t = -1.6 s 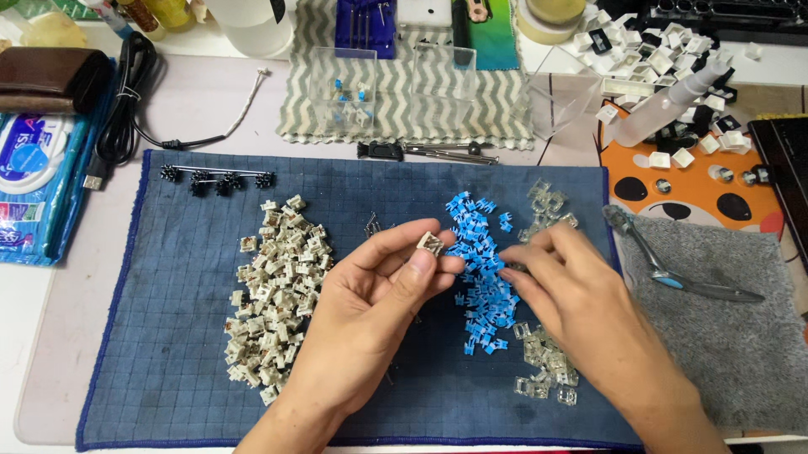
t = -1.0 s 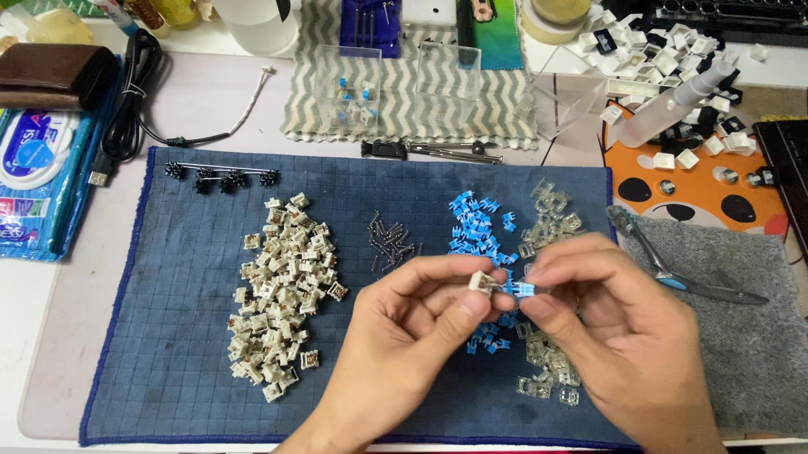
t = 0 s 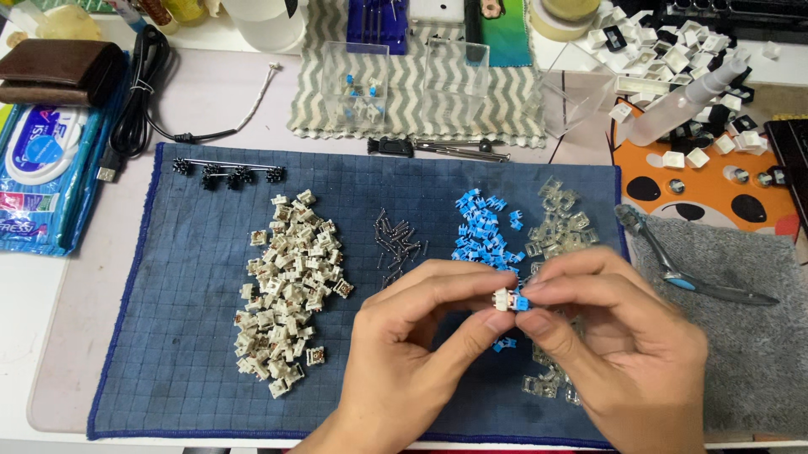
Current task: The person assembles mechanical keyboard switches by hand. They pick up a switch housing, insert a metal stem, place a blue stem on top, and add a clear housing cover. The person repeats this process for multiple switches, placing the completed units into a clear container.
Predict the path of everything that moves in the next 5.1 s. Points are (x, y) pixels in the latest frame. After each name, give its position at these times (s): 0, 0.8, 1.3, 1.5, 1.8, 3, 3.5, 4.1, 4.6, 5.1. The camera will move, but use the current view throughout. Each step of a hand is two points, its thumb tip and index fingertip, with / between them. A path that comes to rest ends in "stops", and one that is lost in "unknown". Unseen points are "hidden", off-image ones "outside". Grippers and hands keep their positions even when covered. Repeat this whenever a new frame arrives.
white switch bottom housing: (504, 300) (502, 319) (500, 316) (491, 307) (473, 298) (478, 297) (482, 302) (497, 321) stops
blue switch stem: (521, 303) (522, 322) (516, 319) (508, 311) (493, 302) (498, 304) (501, 306) (513, 317) stops
left hand: (508, 317)/(511, 284) (509, 327)/(512, 306) (506, 326)/(512, 306) (494, 320)/(503, 295) (483, 310)/(489, 289) (489, 313)/(497, 293) (491, 318)/(494, 297) (495, 334)/(501, 304) (489, 336)/(501, 300) (479, 346)/(504, 296)
right hand: (528, 314)/(532, 295) (529, 321)/(539, 316) (520, 328)/(530, 313) (515, 316)/(524, 303) (515, 315)/(560, 284) (517, 322)/(507, 280) (505, 328)/(546, 268) (521, 328)/(565, 299) (538, 313)/(571, 312) (529, 310)/(564, 301)

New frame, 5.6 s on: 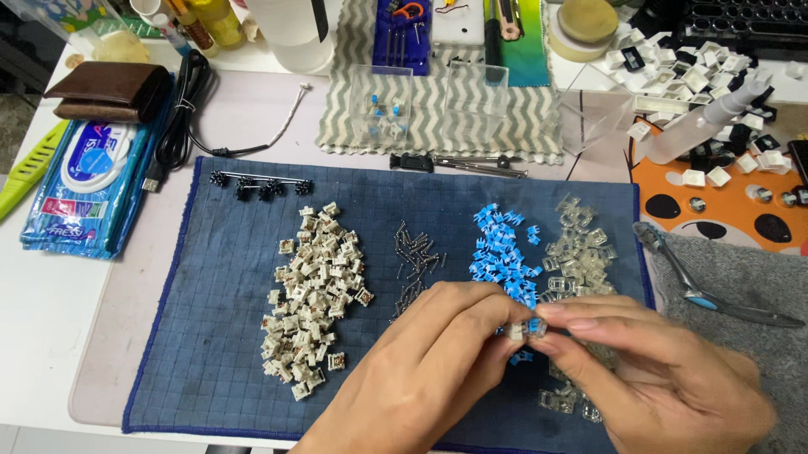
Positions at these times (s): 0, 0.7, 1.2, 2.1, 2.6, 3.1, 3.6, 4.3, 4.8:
white switch bottom housing: (516, 332) (519, 327) (519, 340) (517, 351) (518, 358) (520, 366) (510, 315) hidden hidden
blue switch stem: (534, 327) (533, 325) (532, 341) (533, 352) (533, 357) hidden hidden hidden hidden
clear switch top cover: (538, 327) (533, 325) (535, 342) (534, 352) (534, 357) (530, 367) (521, 315) hidden hidden
left hand: (514, 340)/(520, 316) (512, 336)/(529, 308) (511, 352)/(518, 326) (518, 361)/(527, 341) (512, 373)/(523, 346) (511, 365)/(526, 356) (515, 329)/(515, 311) (393, 113)/(399, 84) (387, 49)/(390, 33)
right hand: (535, 319)/(573, 316) (530, 315)/(564, 317) (525, 349)/(561, 334) (541, 362)/(559, 350) (534, 365)/(543, 346) (524, 367)/(532, 349) (533, 323)/(523, 309) (564, 293)/(542, 280) (634, 239)/(627, 226)

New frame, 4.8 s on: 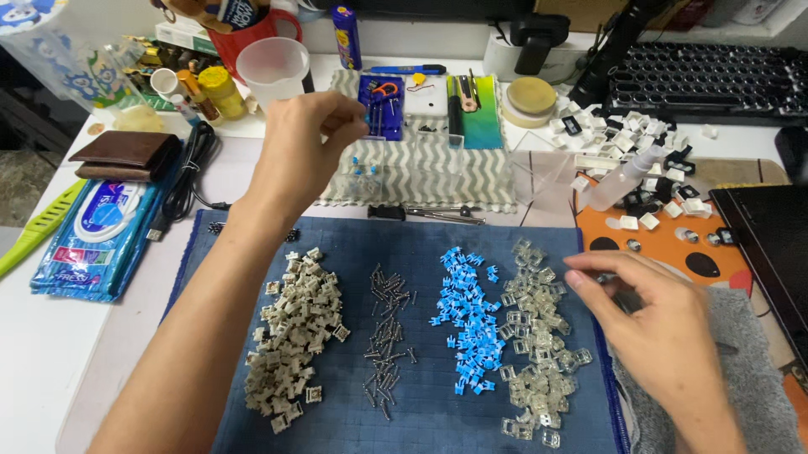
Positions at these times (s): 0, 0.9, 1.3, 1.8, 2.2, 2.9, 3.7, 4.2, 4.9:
blue switch stem: hidden hidden hidden hidden hidden (534, 271) (472, 331) (518, 332) (500, 354)
left hand: (363, 126)/(366, 115) (358, 132)/(367, 122) (380, 255)/(385, 254) (349, 161)/(345, 176) (403, 125)/(390, 95) (352, 126)/(367, 135) (472, 367)/(469, 318) (457, 363)/(445, 304) (457, 370)/(458, 334)
right hand: (573, 279)/(568, 268) (516, 253)/(514, 245) (515, 242)/(513, 232) (497, 281)/(495, 265) (513, 278)/(512, 272) (539, 273)/(536, 270) (482, 346)/(473, 325) (522, 340)/(510, 332) (508, 370)/(507, 353)

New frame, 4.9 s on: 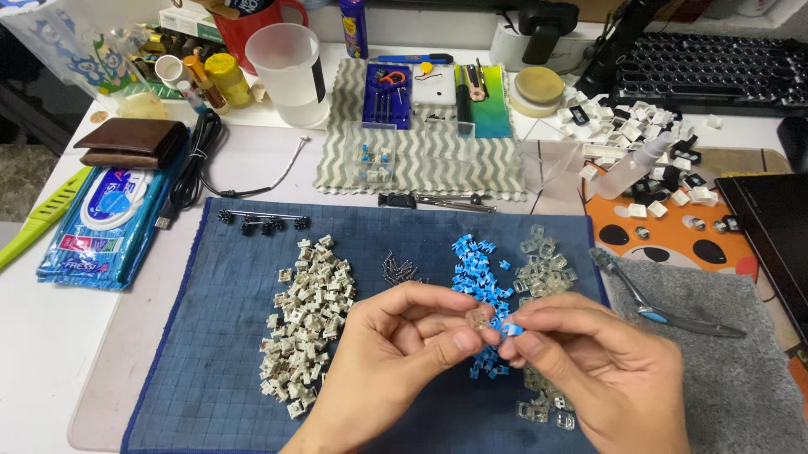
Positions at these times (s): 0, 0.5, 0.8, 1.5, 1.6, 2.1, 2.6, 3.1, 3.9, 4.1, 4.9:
blue switch stem: (513, 329) (504, 344) (522, 333) (505, 337) (511, 335) (503, 351) (494, 352) (489, 346) (495, 364) (494, 374) (501, 367)
clear switch top cover: (478, 320) (488, 342) (475, 331) (479, 330) (479, 331) (488, 347) (488, 352) (486, 345) (494, 363) (493, 374) (498, 366)
left hand: (473, 343)/(473, 308) (494, 366)/(486, 334) (482, 352)/(469, 324) (483, 352)/(481, 329) (483, 356)/(479, 321) (488, 358)/(482, 310) (494, 377)/(485, 347) (491, 372)/(481, 340) (472, 376)/(470, 305) (471, 399)/(471, 313) (476, 378)/(466, 278)
right hand: (521, 344)/(520, 328) (513, 348)/(510, 343) (528, 346)/(537, 353) (517, 353)/(500, 337) (516, 356)/(517, 321) (519, 366)/(528, 330) (509, 396)/(528, 368) (500, 358)/(532, 332) (524, 435)/(548, 399) (518, 403)/(567, 403) (518, 403)/(551, 414)

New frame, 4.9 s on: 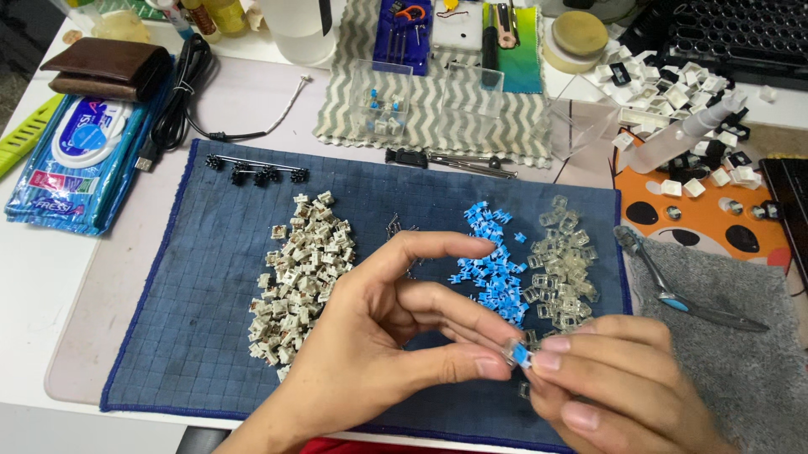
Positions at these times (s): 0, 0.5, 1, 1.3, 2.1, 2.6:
blue switch stem: (520, 354) (503, 347) (394, 216) (333, 184) hidden hidden
clear switch top cover: (516, 353) (506, 349) (394, 216) (335, 184) (330, 181) (325, 179)
small metal spring: hidden hidden (426, 312) (426, 312) (410, 313) (408, 313)
left hand: (495, 369)/(490, 251) (493, 367)/(496, 277) (384, 230)/(390, 202) (315, 191)/(332, 168) (314, 192)/(337, 169) (307, 194)/(332, 164)
right hand: (530, 389)/(572, 410) (520, 370)/(532, 396) (479, 306)/(473, 298) (429, 320)/(423, 292) (428, 321)/(419, 314) (425, 331)/(420, 320)

